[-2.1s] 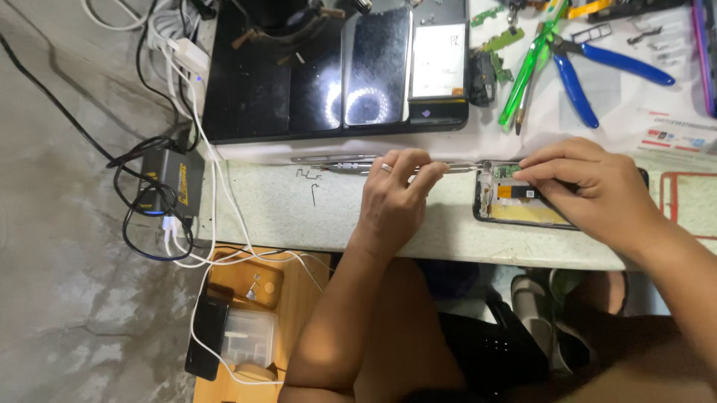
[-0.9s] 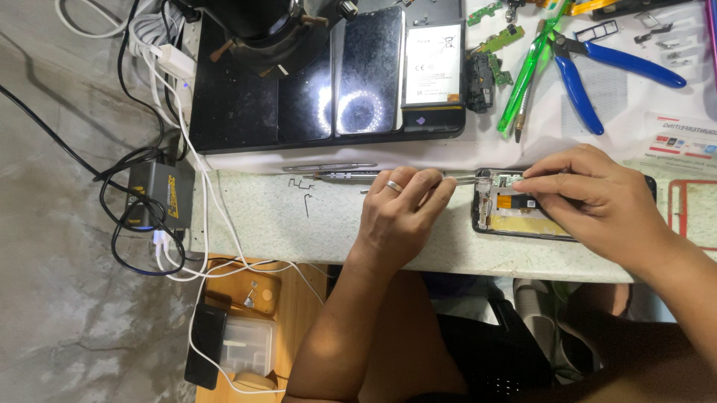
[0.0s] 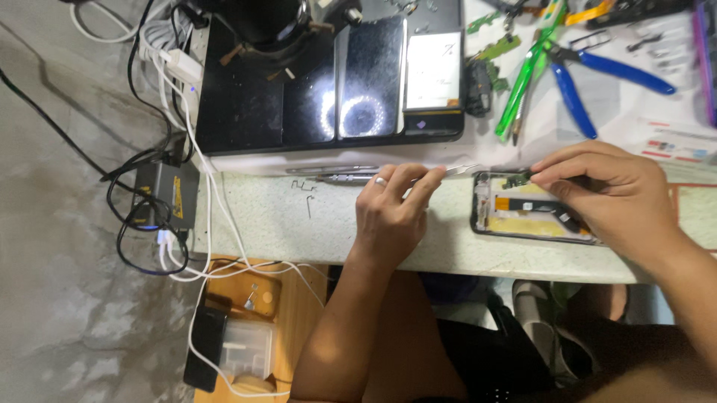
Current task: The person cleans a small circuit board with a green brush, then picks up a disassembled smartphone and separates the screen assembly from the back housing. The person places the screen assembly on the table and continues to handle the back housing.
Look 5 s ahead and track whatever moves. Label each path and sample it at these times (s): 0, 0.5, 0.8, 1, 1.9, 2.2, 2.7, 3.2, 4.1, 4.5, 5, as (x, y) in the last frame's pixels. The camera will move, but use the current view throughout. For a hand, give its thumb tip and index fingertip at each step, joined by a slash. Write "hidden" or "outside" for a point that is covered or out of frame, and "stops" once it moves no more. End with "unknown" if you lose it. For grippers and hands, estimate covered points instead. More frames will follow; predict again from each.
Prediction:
small green circuit board: (518, 180) (544, 208) (467, 264) (461, 276) (460, 260) (603, 193) (552, 268) (657, 181) (596, 318) (514, 382) (505, 347)
green toothbrush: (527, 74) (527, 74) (527, 74) (527, 74) (527, 74) (527, 74) (527, 74) (543, 52) (466, 115) (434, 228) (442, 233)
curved metal tweezers: (448, 172) (425, 213) (436, 250) (439, 252) (442, 203) (434, 199) (433, 207) (391, 205) stops
left hand: (421, 182)/(440, 168) (475, 257)/(439, 212) (459, 273)/(441, 248) (449, 286)/(433, 263) (423, 304)/(381, 266) (402, 276)/(365, 276) (458, 250)/(435, 261) (633, 80)/(617, 71) (468, 240)/(495, 221) outside/(501, 379) (492, 366)/(475, 342)
right hand: (548, 188)/(539, 180) (550, 224)/(569, 166) (489, 271)/(494, 214) (482, 284)/(484, 233) (497, 267)/(494, 232) (654, 202)/(662, 193) (598, 264)/(595, 240) (691, 205)/(714, 154) (648, 321)/(627, 300) (548, 372)/(530, 350) (612, 298)/(603, 283)

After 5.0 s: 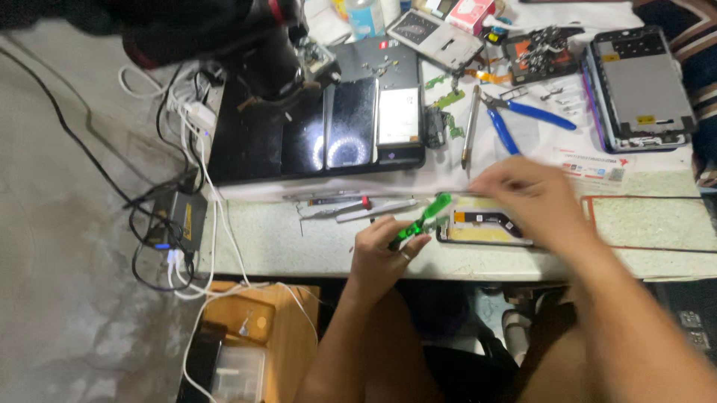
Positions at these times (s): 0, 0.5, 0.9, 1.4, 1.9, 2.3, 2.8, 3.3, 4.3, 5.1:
small green circuit board: (431, 224) (410, 182) (406, 144) (414, 138) (404, 146) (384, 196) (383, 224) (380, 211) (382, 223) (390, 226)
green toothbrush: (419, 223) (424, 243) (423, 232) (426, 229) (415, 220) (423, 203) (368, 207) (386, 241) (400, 230) (409, 228)
left hand: (426, 238)/(416, 225) (406, 199)/(397, 181) (405, 159)/(395, 143) (412, 152)/(402, 138) (399, 164)/(391, 147) (388, 204)/(379, 193) (340, 226)/(339, 219) (339, 277)/(350, 243) (362, 278)/(369, 238) (358, 268)/(369, 242)
right hand: (483, 191)/(480, 186) outside outside outside (506, 4)/outside (418, 222)/(412, 195) (416, 239)/(393, 221) (412, 241)/(383, 225) (405, 253)/(380, 237) (414, 262)/(382, 241)

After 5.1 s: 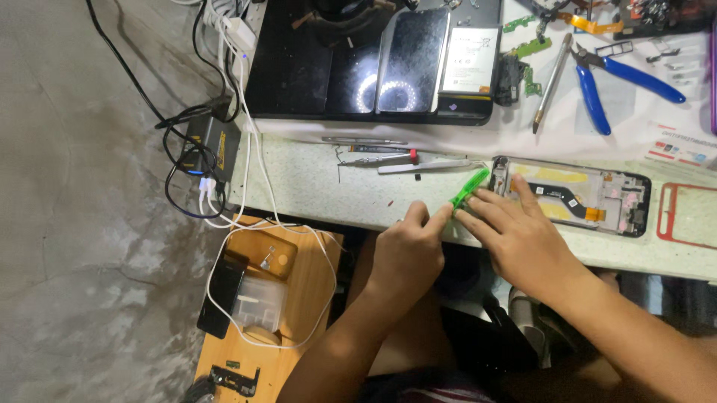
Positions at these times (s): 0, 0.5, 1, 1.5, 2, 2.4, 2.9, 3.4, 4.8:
small green circuit board: (470, 195) (465, 211) (461, 220) (440, 227) (419, 234) (424, 244) (487, 189) (447, 223) (447, 219)
green toothbrush: (460, 196) (458, 214) (455, 222) (458, 211) (407, 196) (400, 195) (411, 197) (412, 228) (436, 243)
left hand: (430, 234)/(448, 209) (426, 246)/(447, 221) (426, 251)/(445, 230) (436, 246)/(450, 225) (395, 224)/(398, 206) (386, 225)/(390, 207) (396, 227)/(400, 208) (396, 250)/(398, 233) (393, 275)/(414, 245)
right hand: (491, 237)/(460, 210) (491, 246)/(461, 221) (489, 255)/(460, 231) (477, 251)/(460, 231) (466, 253)/(453, 238) (449, 260)/(437, 252) (509, 204)/(504, 183) (461, 214)/(456, 209) (461, 232)/(475, 235)

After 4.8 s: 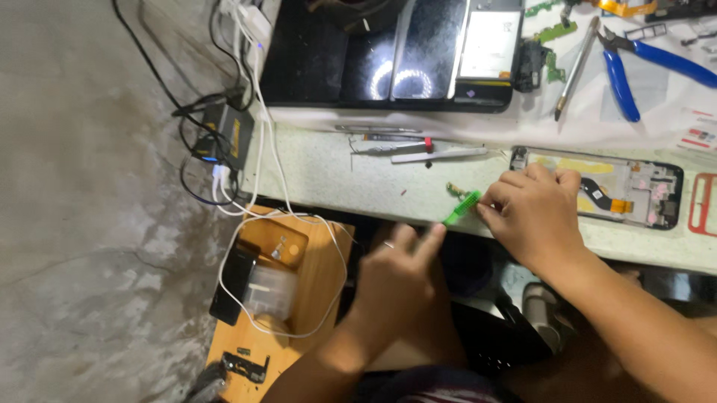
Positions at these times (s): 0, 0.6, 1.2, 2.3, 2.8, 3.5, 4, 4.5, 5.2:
small green circuit board: (464, 196) (466, 191) (473, 186) (471, 184) (473, 183) (469, 186) (473, 192) (473, 196) (472, 199)
green toothbrush: (453, 217) (419, 191) (422, 189) (455, 198) (465, 205) (462, 213) (457, 209) (440, 202) (443, 206)
left hand: (406, 250)/(429, 218) (406, 242)/(425, 207) (406, 229)/(412, 200) (416, 231)/(439, 201) (428, 244)/(452, 214) (432, 258)/(452, 224) (416, 253)/(438, 216) (415, 248)/(431, 215) (418, 246)/(435, 220)
right hand: (479, 207)/(493, 210) (473, 204)/(491, 207) (491, 192)/(500, 193) (492, 198)/(500, 200) (495, 199)/(498, 196) (491, 204)/(498, 203) (495, 209)/(500, 211) (495, 211)/(500, 211) (481, 212)/(492, 208)

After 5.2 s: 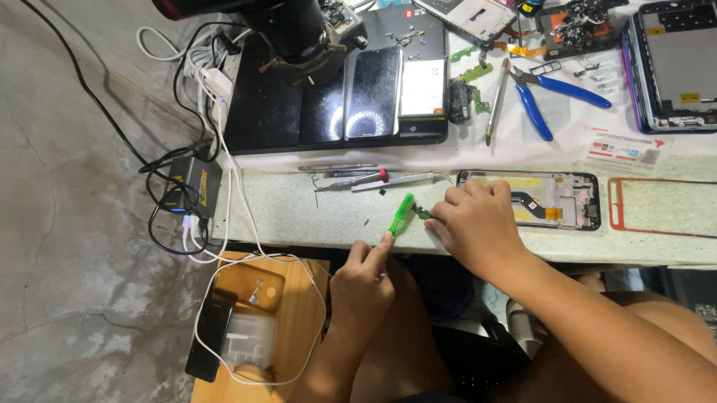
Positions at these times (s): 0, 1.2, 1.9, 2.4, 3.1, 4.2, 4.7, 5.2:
small green circuit board: (423, 213) (430, 212) (432, 215) (433, 216) (437, 209) (432, 215) (435, 217) (428, 210)
green toothbrush: (397, 222) (414, 221) (404, 216) (412, 220) (402, 213) (397, 215) (407, 222) (409, 226)
left hand: (379, 261)/(392, 234) (392, 267)/(405, 233) (392, 271)/(402, 234) (398, 267)/(407, 237) (387, 253)/(391, 233) (385, 263)/(395, 238) (394, 262)/(403, 245) (391, 264)/(397, 245)
right hand: (430, 223)/(439, 218) (438, 221)/(442, 214) (440, 223)/(442, 218) (440, 224)/(444, 220) (445, 219)/(448, 215) (442, 225)/(448, 223) stops

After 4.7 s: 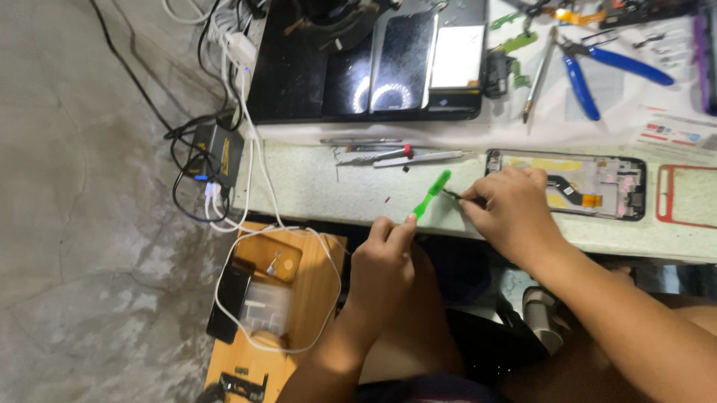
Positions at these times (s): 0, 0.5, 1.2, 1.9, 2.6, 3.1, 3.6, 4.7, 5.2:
small green circuit board: (457, 197) (450, 189) (455, 193) (459, 179) (469, 179) (453, 182) (457, 185) (448, 198) (447, 185)
green toothbrush: (427, 200) (429, 204) (411, 196) (411, 186) (432, 191) (445, 198) (420, 189) (412, 189) (419, 193)
left hand: (411, 241)/(422, 224) (407, 242)/(415, 223) (398, 244)/(409, 218) (392, 225)/(399, 201) (415, 224)/(417, 208) (422, 231)/(426, 212) (406, 228)/(416, 207) (398, 224)/(399, 204) (405, 227)/(408, 210)
right hand: (463, 205)/(469, 205) (460, 202)/(466, 199) (471, 210)/(475, 208) (467, 200)/(476, 196) (476, 189)/(480, 177) (485, 198)/(474, 190) (485, 205)/(477, 201) (460, 195)/(455, 190) (469, 194)/(466, 193)

